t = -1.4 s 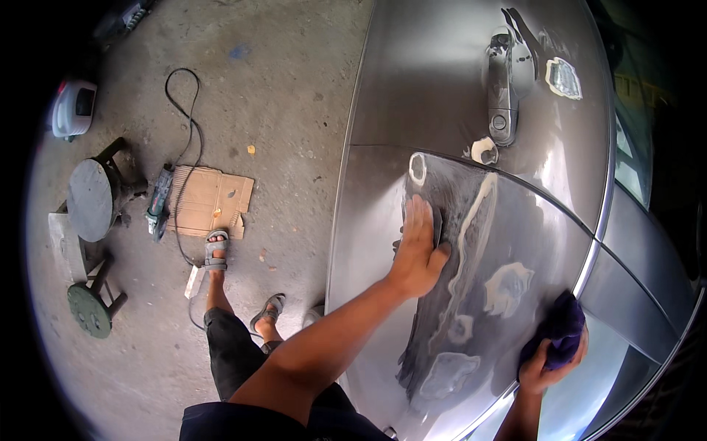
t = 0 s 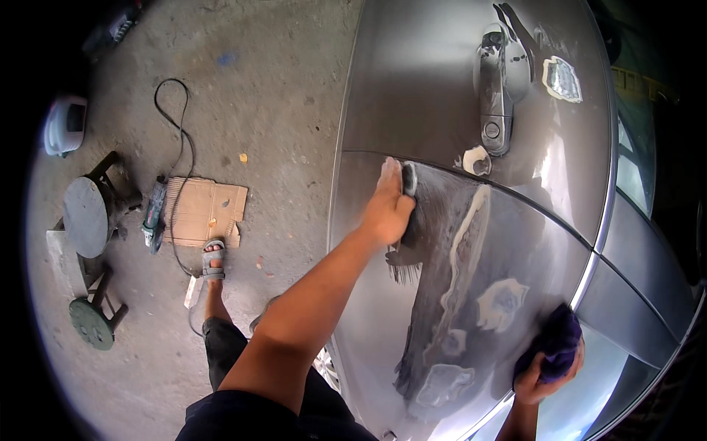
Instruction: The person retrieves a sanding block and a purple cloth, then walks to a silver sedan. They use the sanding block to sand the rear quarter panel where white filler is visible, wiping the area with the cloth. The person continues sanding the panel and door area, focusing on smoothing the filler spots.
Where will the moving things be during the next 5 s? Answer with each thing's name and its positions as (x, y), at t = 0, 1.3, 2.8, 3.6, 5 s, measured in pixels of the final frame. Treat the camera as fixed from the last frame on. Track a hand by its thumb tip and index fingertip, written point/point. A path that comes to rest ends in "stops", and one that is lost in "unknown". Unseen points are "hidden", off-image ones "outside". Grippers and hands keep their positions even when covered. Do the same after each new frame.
dark sanding block: (405, 194) (423, 205) (418, 260) (433, 283) (454, 236)
left hand: (407, 198)/(394, 163) (447, 213)/(420, 170) (428, 260)/(411, 218) (453, 281)/(431, 231) (472, 261)/(447, 207)

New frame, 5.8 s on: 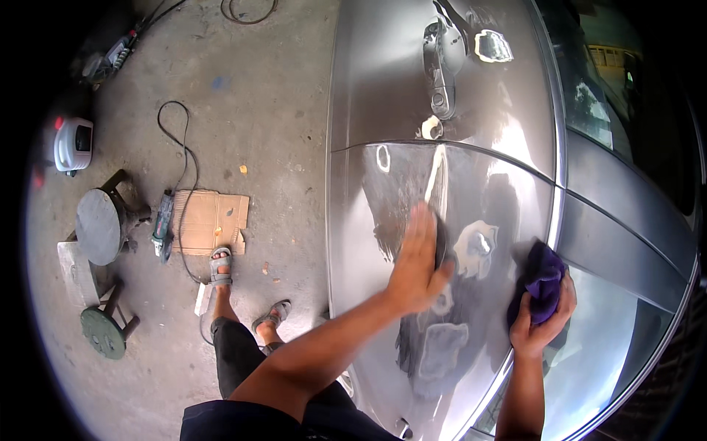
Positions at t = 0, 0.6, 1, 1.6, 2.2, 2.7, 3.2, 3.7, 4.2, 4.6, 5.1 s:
dark sanding block: (429, 237) (409, 206) (410, 226) (423, 232) (415, 318) (409, 243) (407, 250) (405, 244) (383, 200) (387, 199) (426, 256)
left hand: (451, 246)/(428, 196) (432, 228)/(405, 190) (429, 242)/(403, 208) (440, 270)/(416, 223) (433, 323)/(414, 282) (428, 253)/(404, 214) (419, 241)/(396, 208) (419, 238)/(394, 208) (405, 210)/(382, 189) (413, 215)/(387, 188) (443, 264)/(422, 215)
right hand: (533, 295)/(566, 278) (532, 290)/(565, 276) (531, 289)/(563, 274) (530, 285)/(562, 272) (532, 275)/(564, 264) (531, 278)/(563, 265) (530, 284)/(563, 272) stops

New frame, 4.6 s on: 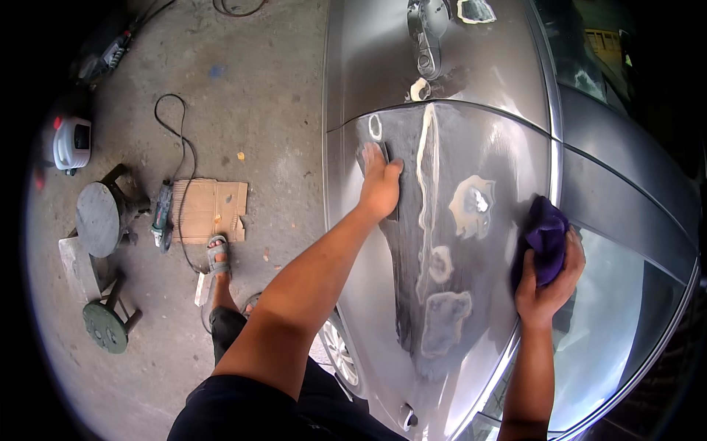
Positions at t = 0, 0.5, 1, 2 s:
dark sanding block: (380, 169) (421, 223) (433, 245) (441, 267)
left hand: (407, 183)/(380, 159) (440, 231)/(415, 180) (453, 251)/(428, 194) (451, 284)/(440, 236)
right hand: (535, 252)/(569, 232) (534, 251)/(567, 232) (533, 250)/(567, 232) (532, 236)/(568, 220)

